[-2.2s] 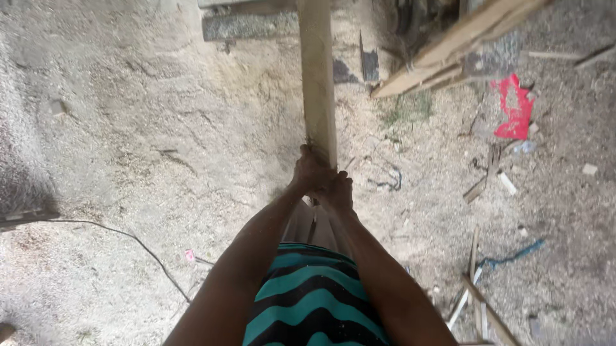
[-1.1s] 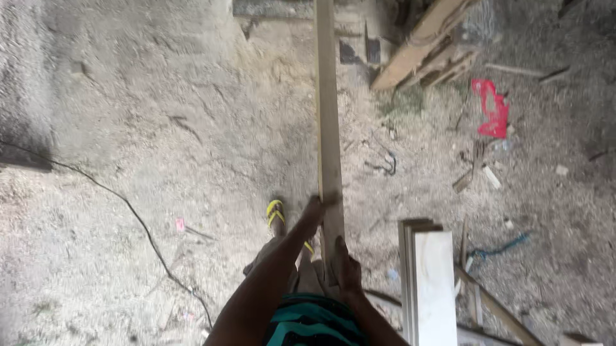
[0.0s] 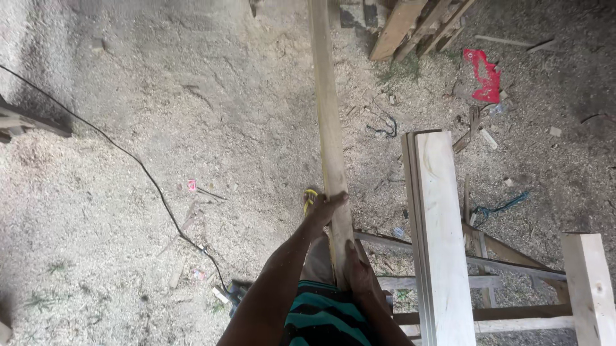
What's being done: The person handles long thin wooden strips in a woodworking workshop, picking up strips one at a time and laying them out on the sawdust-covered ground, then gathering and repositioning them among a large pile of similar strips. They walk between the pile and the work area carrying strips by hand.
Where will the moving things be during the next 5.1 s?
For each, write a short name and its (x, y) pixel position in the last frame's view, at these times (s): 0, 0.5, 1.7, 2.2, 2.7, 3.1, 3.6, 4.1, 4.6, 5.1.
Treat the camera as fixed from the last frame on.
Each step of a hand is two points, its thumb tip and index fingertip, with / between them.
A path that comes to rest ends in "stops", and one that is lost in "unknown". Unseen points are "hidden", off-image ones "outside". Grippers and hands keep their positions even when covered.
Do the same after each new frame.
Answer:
long wooden plank: (329, 125) (327, 118) (322, 107) (322, 119) (322, 103) (324, 103) (326, 100) (322, 95) (319, 90) (321, 87)
left hand: (346, 195)/(336, 196) (343, 186)/(339, 189) (336, 172)/(324, 177) (335, 170)/(320, 173) (337, 188)/(331, 191) (340, 191)/(329, 197) (344, 189)/(334, 195) (337, 187)/(328, 193) (334, 178)/(329, 187) (335, 172)/(323, 180)
right hand: (352, 246)/(349, 258) (350, 239)/(345, 234) (339, 223)/(338, 220) (338, 218)/(334, 219) (340, 214)/(334, 220) (345, 213)/(336, 217) (347, 212)/(341, 212) (331, 220)/(339, 196) (327, 212)/(334, 188) (330, 206)/(332, 183)

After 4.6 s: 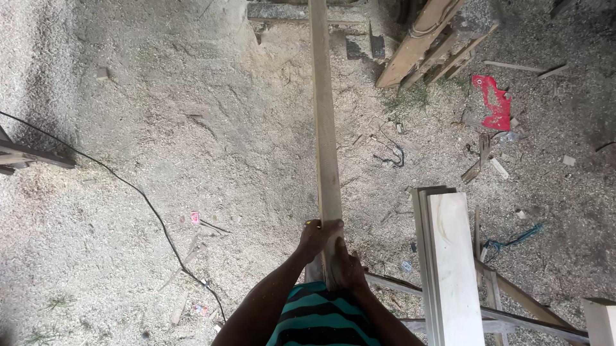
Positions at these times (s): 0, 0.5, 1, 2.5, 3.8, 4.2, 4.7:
long wooden plank: (325, 130) (327, 126) (327, 128) (325, 99) (326, 95) (324, 87) (323, 80)
left hand: (340, 223)/(335, 229) (342, 217)/(329, 221) (340, 209)/(329, 214) (338, 184)/(329, 194) (339, 172)/(329, 177) (337, 164)/(328, 173) (337, 156)/(324, 165)
right hand: (333, 255)/(340, 231) (336, 249)/(338, 226) (332, 243)/(338, 218) (339, 205)/(328, 223) (340, 192)/(332, 213) (335, 182)/(324, 209) (331, 177)/(323, 185)

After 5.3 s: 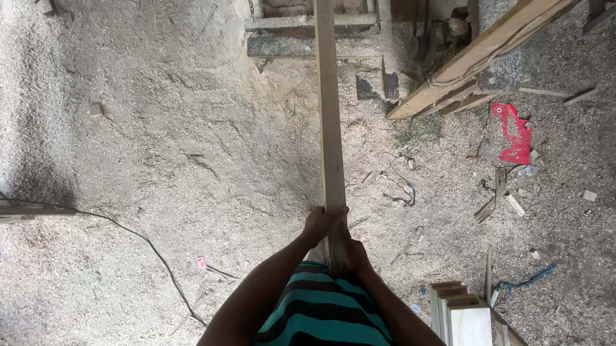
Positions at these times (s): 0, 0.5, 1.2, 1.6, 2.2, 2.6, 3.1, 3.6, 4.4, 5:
long wooden plank: (330, 120) (330, 113) (331, 106) (331, 104) (329, 88) (331, 85) (332, 75) (330, 69) (329, 56) (330, 43)
left hand: (345, 210)/(338, 218) (344, 199)/(339, 208) (345, 180)/(335, 190) (344, 173)/(336, 182) (342, 158)/(334, 167) (342, 151)/(335, 161) (343, 142)/(337, 152) (342, 136)/(330, 146) (341, 119)/(330, 133) (340, 102)/(332, 118)
right hand: (340, 230)/(335, 242) (340, 224)/(335, 232) (340, 203)/(342, 215) (338, 204)/(343, 199) (337, 189)/(338, 206) (338, 180)/(338, 197) (341, 174)/(340, 193) (336, 168)/(335, 179) (334, 160)/(336, 170) (334, 145)/(335, 155)

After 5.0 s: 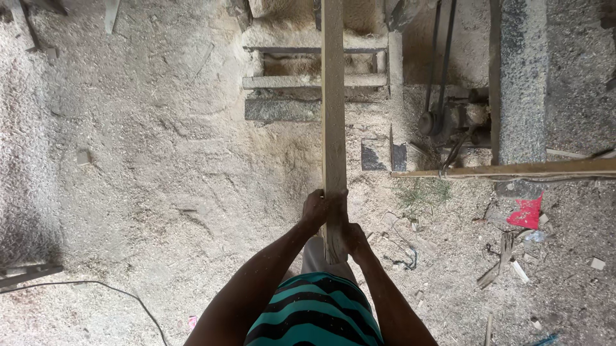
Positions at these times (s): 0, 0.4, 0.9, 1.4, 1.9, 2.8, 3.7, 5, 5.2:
long wooden plank: (334, 115) (333, 107) (333, 96) (333, 84) (333, 76) (332, 60) (332, 34) (332, 6) (334, 9)
left hand: (343, 192)/(333, 198) (343, 181)/(333, 188) (343, 170)/(333, 178) (343, 160)/(334, 169) (343, 149)/(334, 159) (342, 137)/(332, 147) (340, 115)/(332, 126) (343, 93)/(330, 103) (338, 91)/(322, 101)
right hand: (334, 222)/(335, 226) (337, 207)/(333, 222) (339, 193)/(337, 217) (336, 192)/(333, 204) (338, 184)/(339, 202) (337, 175)/(336, 189) (331, 155)/(333, 176) (333, 130)/(336, 149) (340, 121)/(341, 144)

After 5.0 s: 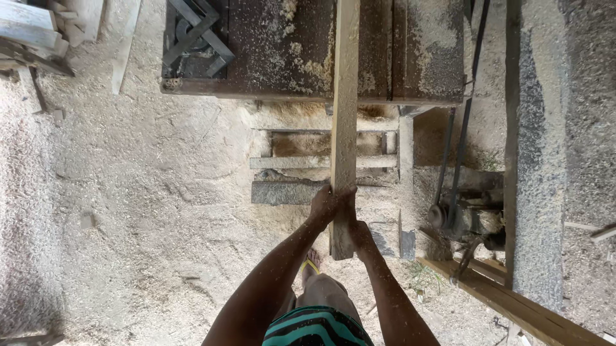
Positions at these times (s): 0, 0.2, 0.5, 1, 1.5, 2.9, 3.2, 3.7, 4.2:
long wooden plank: (345, 115) (347, 118) (355, 105) (345, 99) (345, 99) (345, 99) (345, 99) outside outside
left hand: (353, 189)/(339, 190) (348, 188)/(331, 187) (299, 151)/(281, 132) unknown
right hand: (342, 215)/(344, 227) (349, 208)/(348, 221) (358, 191)/(372, 197) (353, 167)/(403, 170) (260, 85)/(299, 69) outside outside outside outside

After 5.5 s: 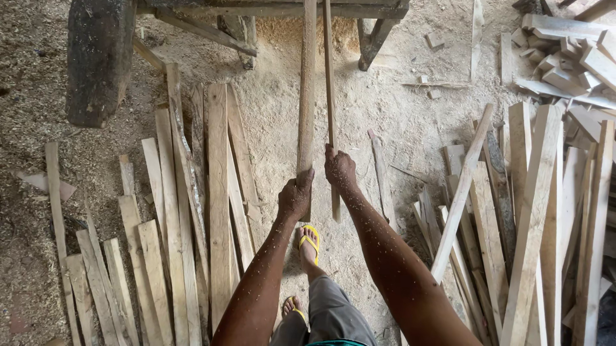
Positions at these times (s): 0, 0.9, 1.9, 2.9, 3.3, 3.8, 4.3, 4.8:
long wooden plank: (307, 106) (306, 114) (308, 129) (307, 142) (306, 151) (306, 167) (306, 178) (304, 186)
thin wooden strip: (330, 104) (330, 112) (335, 127) (337, 138) (339, 145) (340, 159) (343, 170) (343, 178)
left hand: (312, 172)/(301, 186) (310, 186)/(298, 200) (316, 206)/(302, 215) (316, 226)/(300, 232) (316, 234)/(299, 238) (315, 247)/(299, 250) (315, 257)/(298, 259) (314, 266)/(298, 269)
right hand: (327, 145)/(330, 153) (328, 162)/(327, 154) (332, 182)/(331, 171) (334, 199)/(334, 192) (337, 207)/(336, 198) (337, 218)/(337, 206) (339, 226)/(342, 231) (338, 236)/(343, 234)

